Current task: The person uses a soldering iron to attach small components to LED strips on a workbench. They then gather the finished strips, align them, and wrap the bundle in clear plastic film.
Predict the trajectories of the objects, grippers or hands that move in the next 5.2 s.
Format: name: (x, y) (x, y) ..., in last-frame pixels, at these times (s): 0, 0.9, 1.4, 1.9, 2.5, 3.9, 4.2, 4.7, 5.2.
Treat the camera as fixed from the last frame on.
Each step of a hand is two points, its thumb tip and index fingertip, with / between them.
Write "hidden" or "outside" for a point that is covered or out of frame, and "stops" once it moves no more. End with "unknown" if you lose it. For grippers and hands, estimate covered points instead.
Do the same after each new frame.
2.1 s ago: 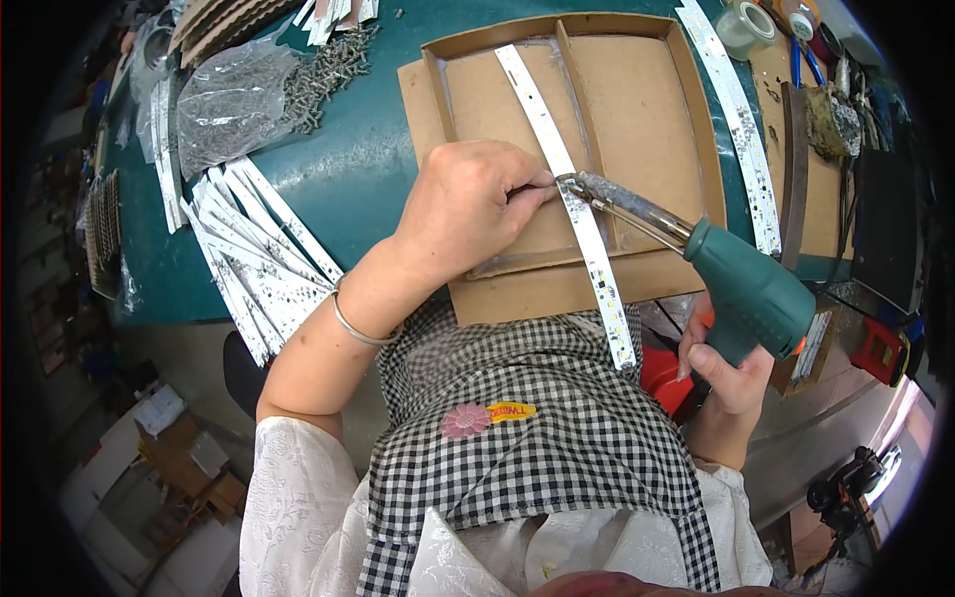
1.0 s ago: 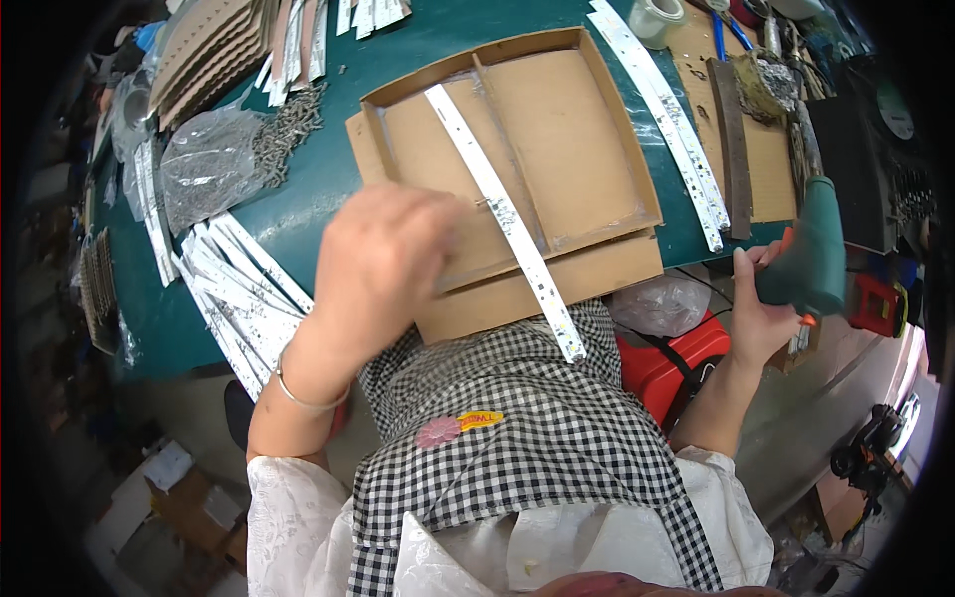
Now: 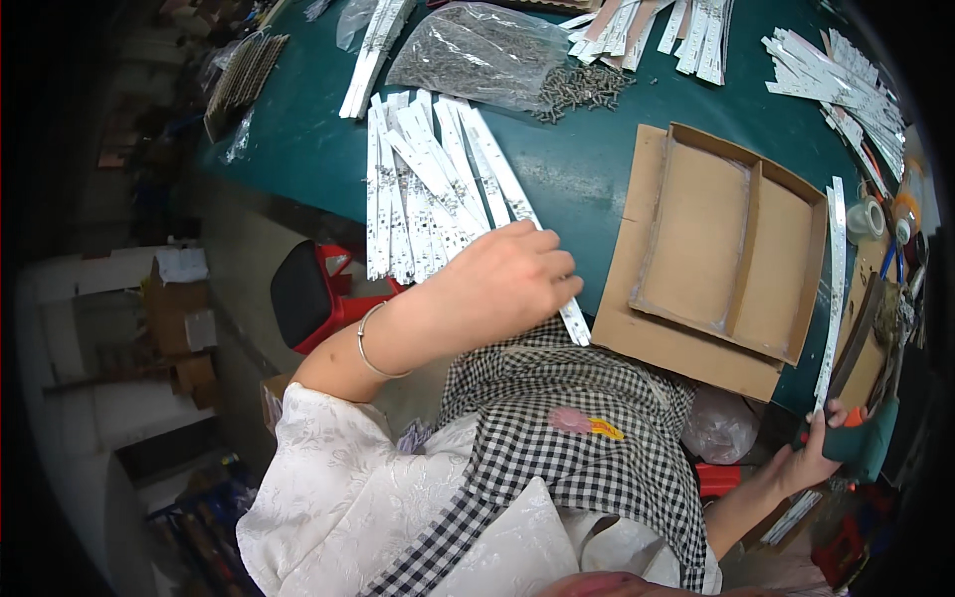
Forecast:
green soldering gun: (880, 418) (809, 385) (805, 361) (809, 411) (801, 418) (839, 352) (812, 306) (821, 289) (812, 285)
white LED strip: (527, 219) (494, 181) (493, 176) hidden hidden hidden hidden hidden hidden
white LED strip: (833, 298) (728, 246) (727, 233) (729, 282) (721, 291) stops
small electronic component: hidden hidden hidden hidden hidden (700, 323) (723, 341) (726, 328) (720, 324)
left hand: (547, 300)/(568, 284) (528, 346)/(543, 326) (522, 325)/(539, 307) (595, 108)/(597, 98) (603, 105)/(602, 97) (690, 305)/(692, 281) (709, 339)/(717, 320) (704, 330)/(714, 314) (693, 322)/(713, 297)
right hand: (818, 413)/(850, 403) (716, 393)/(778, 365) (712, 372)/(770, 340) (709, 429)/(774, 395) (715, 439)/(771, 392) (752, 384)/(801, 334) (716, 355)/(772, 304) (730, 333)/(790, 285) (724, 332)/(783, 279)

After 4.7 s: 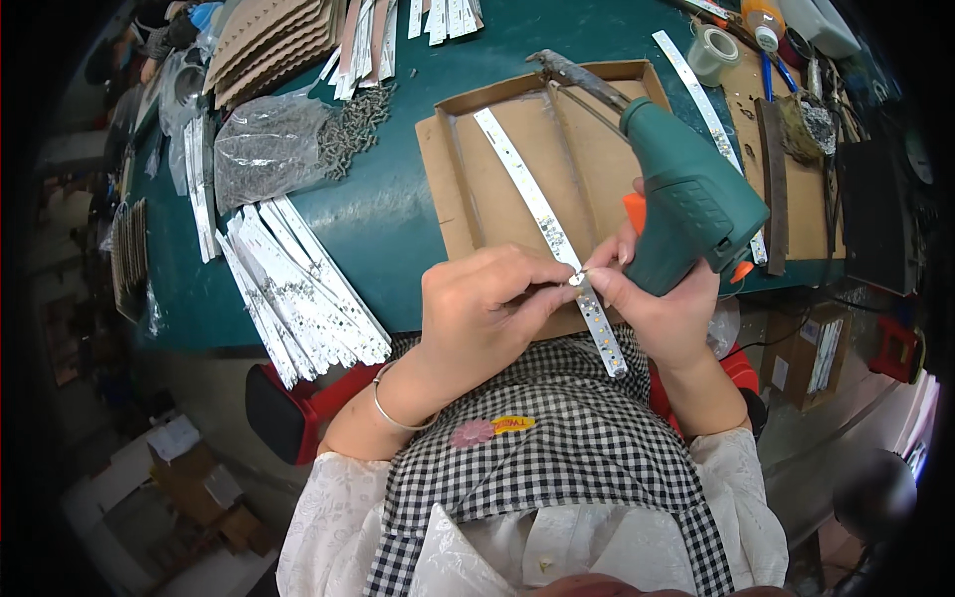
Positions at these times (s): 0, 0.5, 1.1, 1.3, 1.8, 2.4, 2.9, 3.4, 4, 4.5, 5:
green soldering gun: (675, 167) (665, 167) (662, 173) (659, 172) (663, 212) (655, 213) (650, 213) (640, 210) (706, 242) (715, 285) (710, 284)
small electronic component: (580, 275) (578, 270) (574, 278) (575, 278) (538, 223) stops
left hand: (560, 288)/(555, 271) (548, 285)/(547, 253) (557, 290)/(559, 274) (555, 290)/(560, 280) (520, 229)/(525, 220) (522, 229)/(527, 221) (520, 230)/(526, 221) (524, 229)/(532, 224) stops
right hand: (591, 275)/(633, 187) (588, 275)/(627, 182) (584, 277)/(620, 193) (584, 280)/(619, 188) (603, 301)/(626, 238) (602, 294)/(613, 261) (598, 296)/(612, 276) (591, 301)/(605, 257) (635, 317)/(652, 260) (678, 363)/(696, 293) (677, 360)/(693, 295)

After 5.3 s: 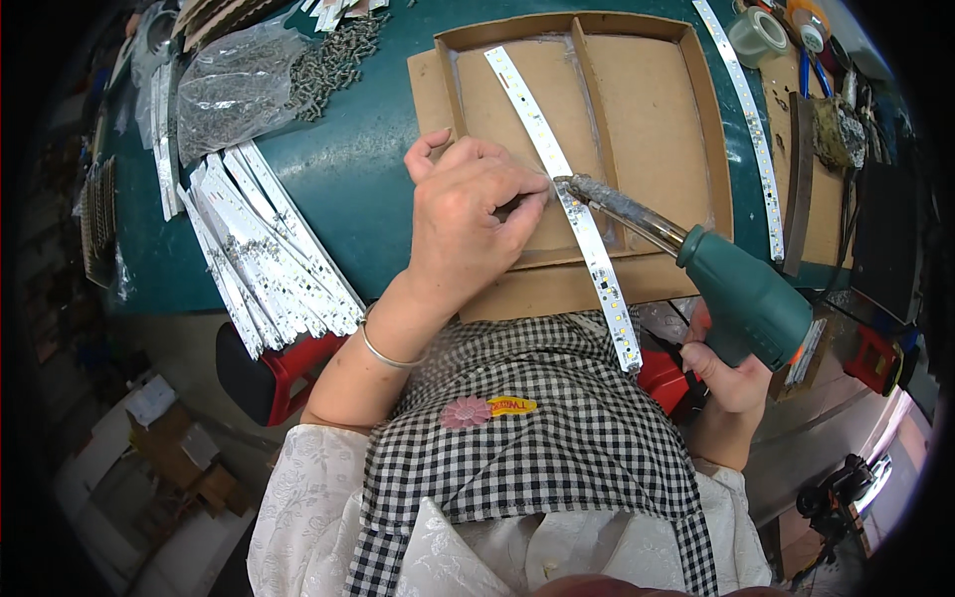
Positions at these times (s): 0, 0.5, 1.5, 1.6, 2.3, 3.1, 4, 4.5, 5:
green soldering gun: (727, 281) (729, 283) (812, 215) (810, 208) (783, 175) (761, 234) (755, 228) (711, 209) (753, 215)
white LED strip: (573, 201) (573, 201) (578, 204) (577, 204) (274, 247) hidden hidden hidden hidden
white LED strip: (752, 121) (752, 121) (756, 131) (754, 127) (740, 99) (594, 188) (585, 194) stops
small electronic component: hidden hidden (518, 207) (518, 207) (518, 207) (518, 207) (577, 252) (613, 281) (623, 280)
left hand: (538, 192)/(540, 189) (539, 191)/(538, 189) (592, 319)/(625, 295) (594, 320)/(628, 297) (336, 320)/(349, 297) (392, 250)/(394, 233) (504, 195)/(508, 185) (609, 298)/(647, 228) (617, 305)/(613, 275)
right hand: (680, 352)/(701, 297) (681, 354)/(713, 276) (770, 246)/(819, 235) (770, 244)/(819, 230) (776, 221)/(804, 192) (657, 308)/(717, 243) (658, 286)/(710, 218) (619, 276)/(643, 256) (620, 282)/(674, 201)

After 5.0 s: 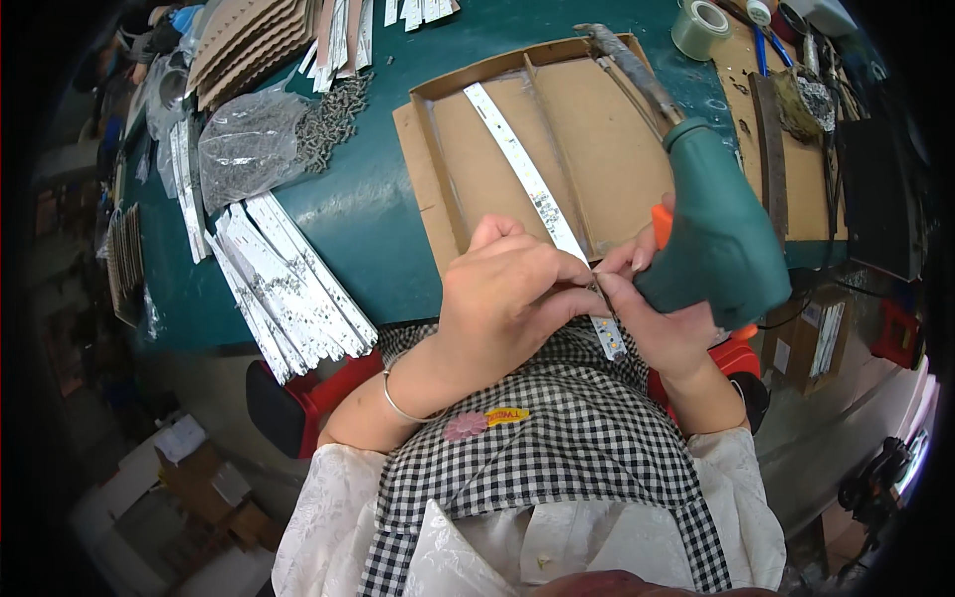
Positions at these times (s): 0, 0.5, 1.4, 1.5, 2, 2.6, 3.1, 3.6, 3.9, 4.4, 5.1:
green soldering gun: (713, 201) (703, 184) (746, 223) (752, 227) (722, 215) (675, 220) (666, 221) (658, 223) (653, 221) (680, 222) (752, 258)
small electronic component: (594, 284) (595, 279) (598, 278) (600, 278) (529, 203) (531, 200) stops
left hand: (593, 307)/(579, 279) (577, 289)/(581, 286) (582, 296)/(580, 276) (581, 299)/(580, 277) (511, 214)/(517, 212) (516, 206)/(518, 201) (519, 207)/(524, 200) (517, 208)/(524, 199) (518, 209)/(525, 201) stops
right hand: (599, 288)/(630, 204) (599, 289)/(641, 190) (604, 277)/(654, 235) (606, 285)/(668, 208) (621, 272)/(637, 263) (612, 279)/(623, 261) (612, 289)/(617, 256) (605, 297)/(617, 249) (599, 297)/(633, 234) (612, 293)/(633, 245) (710, 343)/(721, 259)

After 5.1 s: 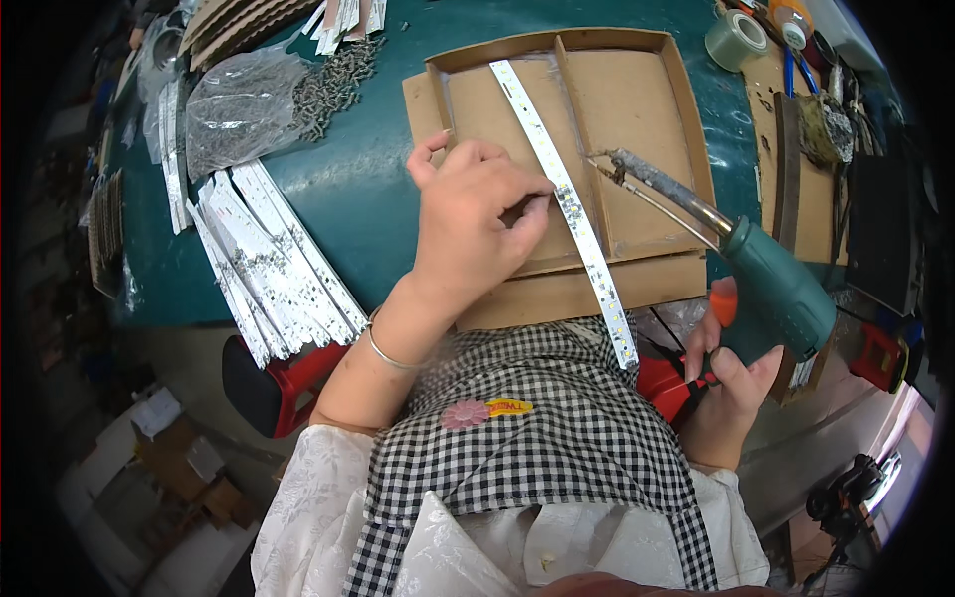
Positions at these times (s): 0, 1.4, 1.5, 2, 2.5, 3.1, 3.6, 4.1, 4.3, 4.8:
green soldering gun: (764, 273) (738, 271) (734, 272) (729, 267) (732, 269) (762, 260) (734, 267) (772, 265) (816, 270) (825, 251)
left hand: (537, 201)/(542, 196) (540, 200)/(540, 191) (538, 200)/(538, 194) (538, 201)/(537, 198) (539, 201)/(538, 199) (539, 200)/(539, 196) (538, 198)/(539, 195) (536, 198)/(537, 194) (535, 200)/(535, 193) (517, 210)/(519, 198)
right hand: (718, 353)/(731, 270) (702, 348)/(715, 275) (697, 349)/(712, 274) (696, 348)/(710, 274) (695, 350)/(707, 281) (724, 346)/(734, 268) (700, 353)/(714, 274) (747, 350)/(739, 266) (813, 342)/(781, 264) (832, 278)/(809, 242)

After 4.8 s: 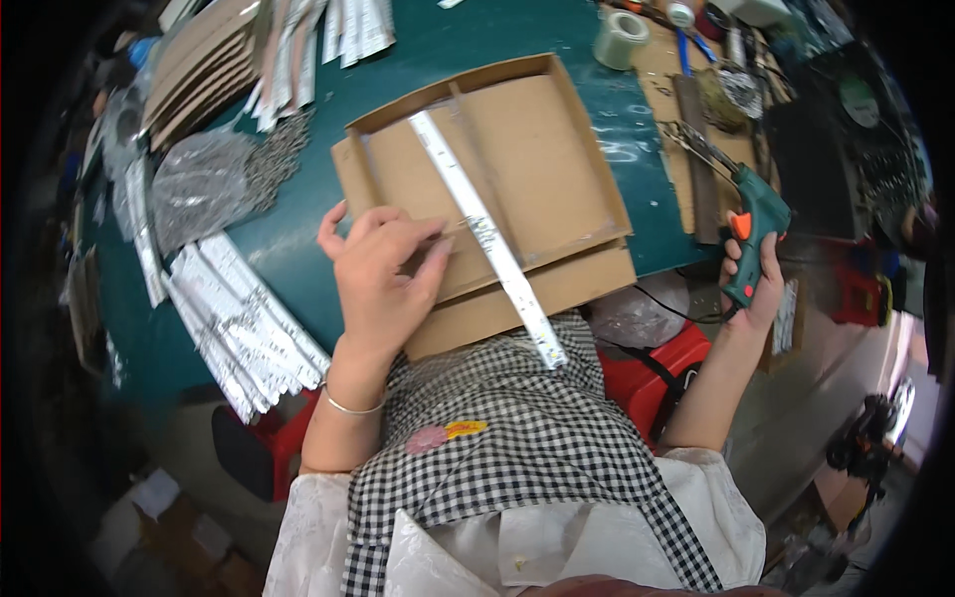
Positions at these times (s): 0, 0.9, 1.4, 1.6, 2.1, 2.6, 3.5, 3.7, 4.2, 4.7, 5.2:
green soldering gun: (758, 209) (743, 204) (738, 224) stops
white LED strip: (485, 233) (470, 234) (260, 329) (239, 333) hidden hidden hidden hidden hidden hidden hidden
bundle of white LED strips: (239, 322) (239, 322) (239, 322) (239, 322) (252, 314) (254, 311) (200, 344) (206, 356) (243, 324) (188, 323) (125, 234)
left hand: (442, 244)/(440, 233) (526, 334)/(534, 316) (354, 387)/(347, 374) (306, 371)/(304, 358) (231, 408)/(206, 387) (262, 369)/(251, 352) (208, 390)/(174, 371) (216, 415)/(169, 380) (277, 387)/(272, 381) (172, 357)/(129, 355) (65, 282)/(71, 230)
right hand: (775, 234)/(744, 208) (751, 234)/(764, 234) (460, 293)/(425, 265) (370, 324)/(294, 308) (346, 321)/(266, 322) (317, 354)/(275, 365) (210, 371)/(167, 368) (199, 373)/(159, 367) (287, 377)/(243, 374) (201, 361)/(135, 330) (93, 350)/(79, 220)

